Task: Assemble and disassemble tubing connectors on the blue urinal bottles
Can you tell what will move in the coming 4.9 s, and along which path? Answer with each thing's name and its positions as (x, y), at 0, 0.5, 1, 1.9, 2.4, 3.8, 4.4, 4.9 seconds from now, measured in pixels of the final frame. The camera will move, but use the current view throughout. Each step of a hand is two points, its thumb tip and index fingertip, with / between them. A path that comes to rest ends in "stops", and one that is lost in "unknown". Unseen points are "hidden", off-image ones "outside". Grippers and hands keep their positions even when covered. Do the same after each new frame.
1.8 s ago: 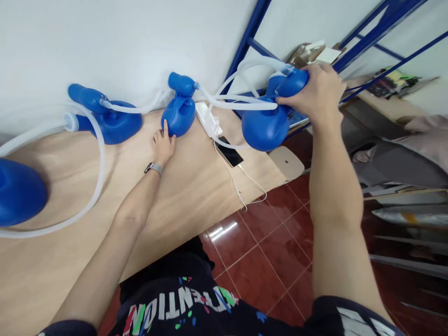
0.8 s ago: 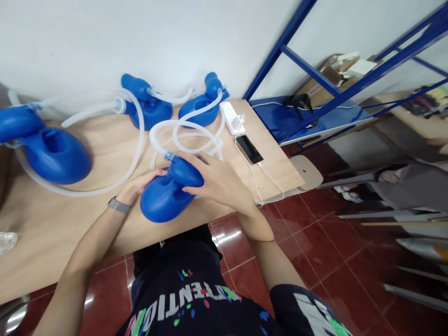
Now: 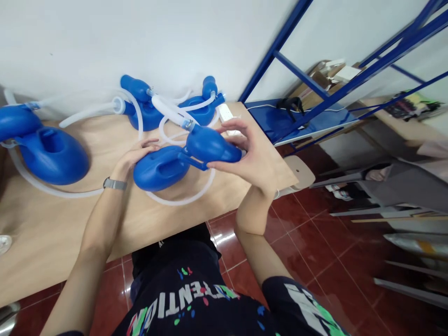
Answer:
blue funnel cup with hook: (211, 147) (177, 121) (172, 120) (188, 119) (189, 119) (194, 109) (175, 128) (176, 125)
long translucent white tube: (168, 110) (147, 99) (162, 100) (167, 111) (161, 136) (174, 132) (182, 186) (182, 186)
translucent white round cap: hidden hidden (195, 116) (208, 105) (210, 106) (220, 91) (196, 111) (195, 104)
right hand: (205, 166)/(213, 127) (175, 136)/(169, 114) (175, 131)/(173, 103) (190, 124)/(193, 83) (183, 127)/(198, 78) (211, 96)/(206, 73) (185, 114)/(178, 107) (192, 102)/(184, 107)

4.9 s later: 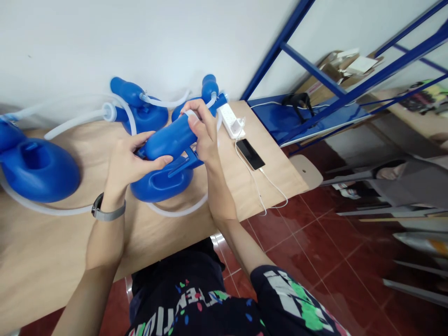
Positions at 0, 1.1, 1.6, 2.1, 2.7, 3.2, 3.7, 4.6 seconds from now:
blue funnel cup with hook: (170, 139) (147, 129) (151, 134) (157, 142) (139, 141) (130, 138) (146, 140) (204, 179)
translucent white round cap: (191, 116) (197, 114) (183, 159) stops
white plastic ring: hidden (161, 110) (166, 116) (172, 125) (200, 139) (208, 157) (216, 174) (216, 174)
left hand: (171, 158)/(160, 139) (141, 147)/(133, 136) unknown
right hand: (188, 114)/(179, 116) (191, 116)/(182, 99) (170, 148)/(161, 122) (168, 132)/(175, 141) (192, 140)/(198, 141) (223, 142)/(223, 142) (227, 164)/(228, 155) (198, 176)/(213, 150)

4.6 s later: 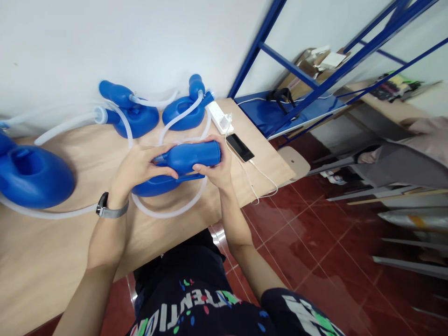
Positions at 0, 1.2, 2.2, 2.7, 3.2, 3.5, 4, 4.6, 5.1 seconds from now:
blue urinal bottle: (158, 180) (159, 176) (161, 186) (159, 190) (161, 189) (161, 189) (165, 191) stops
blue funnel cup with hook: (190, 157) hidden (215, 159) stops
long translucent white tube: (174, 214) (174, 214) (182, 233) (185, 241) (188, 259) stops
white plastic ring: hidden hidden hidden (197, 165) (196, 163) (195, 164) (196, 162) (197, 163) (210, 166)
left hand: (178, 173)/(176, 148) (163, 167)/(161, 150) (177, 176)/(166, 172) (178, 181)/(168, 176) (177, 181)/(164, 177) (175, 182)/(164, 177) (177, 185)/(168, 179) stops

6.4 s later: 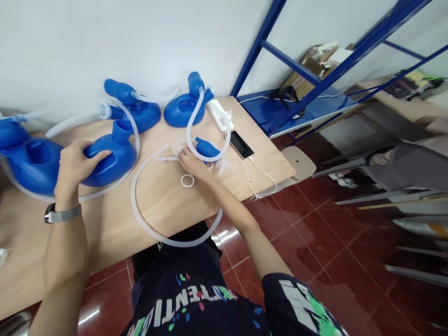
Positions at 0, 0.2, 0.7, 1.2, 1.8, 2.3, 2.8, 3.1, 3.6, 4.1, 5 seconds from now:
blue funnel cup with hook: (207, 148) (207, 148) (207, 148) (207, 148) (210, 149) (198, 146) (165, 140) (154, 137) (169, 148) hidden (166, 169)
white plastic ring: hidden hidden hidden hidden hidden hidden (192, 147) (185, 135) (191, 141) (186, 156) (179, 174)
left hand: (109, 150)/(98, 147) (112, 149)/(102, 145) (111, 147)/(99, 144) (129, 144)/(120, 128) (186, 175)/(185, 169) (175, 164)/(172, 142) (166, 156)/(150, 131) (161, 154)/(144, 128) (175, 167)/(161, 139) (179, 180)/(176, 159) (163, 177)/(157, 162)
right hand: (179, 157)/(179, 157) (179, 161)/(179, 159) (187, 174)/(182, 158) (211, 170)/(202, 167) (215, 155)/(216, 148) (198, 152)/(203, 139) (178, 149)/(183, 130) (187, 139)/(182, 134) (193, 134)/(186, 121) (217, 134)/(181, 116) (209, 177)/(207, 170)

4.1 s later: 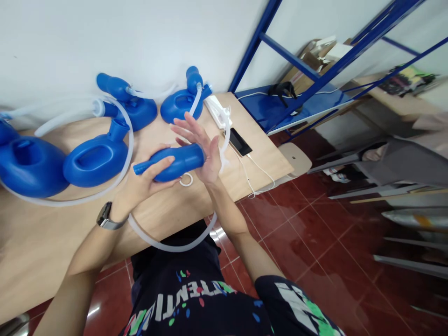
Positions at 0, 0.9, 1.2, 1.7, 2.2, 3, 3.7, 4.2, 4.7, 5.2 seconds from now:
blue urinal bottle: (95, 160) (95, 160) (95, 160) (95, 160) (104, 159) (148, 159) (154, 148) (150, 143) (152, 144) (163, 154)
blue funnel cup with hook: (175, 162) (163, 171) stops
white plastic ring: (184, 155) (177, 173) (177, 171) (178, 171) (178, 171) hidden hidden hidden hidden hidden
white plastic ring: (186, 180) (186, 180) (185, 179) (211, 176) (218, 174) (198, 135) (197, 133) (199, 132) (199, 134) (206, 133)
left hand: (177, 181)/(174, 159) (161, 177)/(154, 161) (156, 173)/(148, 158) (159, 147)/(156, 140) (123, 141)/(102, 133) (161, 166)/(143, 141) (173, 157)/(158, 133) (169, 154)/(158, 130) (172, 156)/(158, 132) (178, 160)/(168, 137)
right hand: (217, 133)/(179, 113) (207, 176)/(205, 168) (182, 186)/(182, 182) (214, 183)/(212, 184) (221, 180)/(218, 181) (206, 148)/(195, 116) (176, 146)/(181, 112) (172, 144)/(189, 100) (189, 146)/(198, 97) (218, 120)/(206, 102)

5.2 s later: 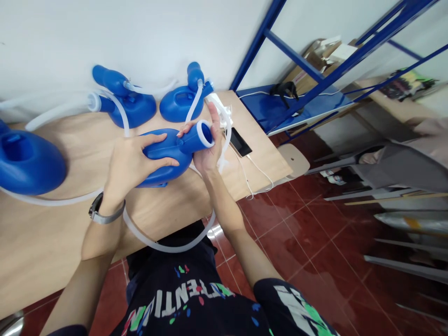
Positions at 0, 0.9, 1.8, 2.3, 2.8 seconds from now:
blue urinal bottle: (160, 156) hidden (96, 155) stops
blue funnel cup with hook: (155, 184) (158, 171) (168, 165) (160, 163) (140, 143)
white plastic ring: hidden hidden (185, 165) (176, 156) (157, 139)
white plastic ring: (205, 133) hidden (126, 122) (123, 119) (123, 119)
right hand: (218, 120)/(206, 100) (167, 183)/(164, 164) (180, 172)/(174, 156) (171, 165)/(170, 147) (167, 149)/(171, 141)

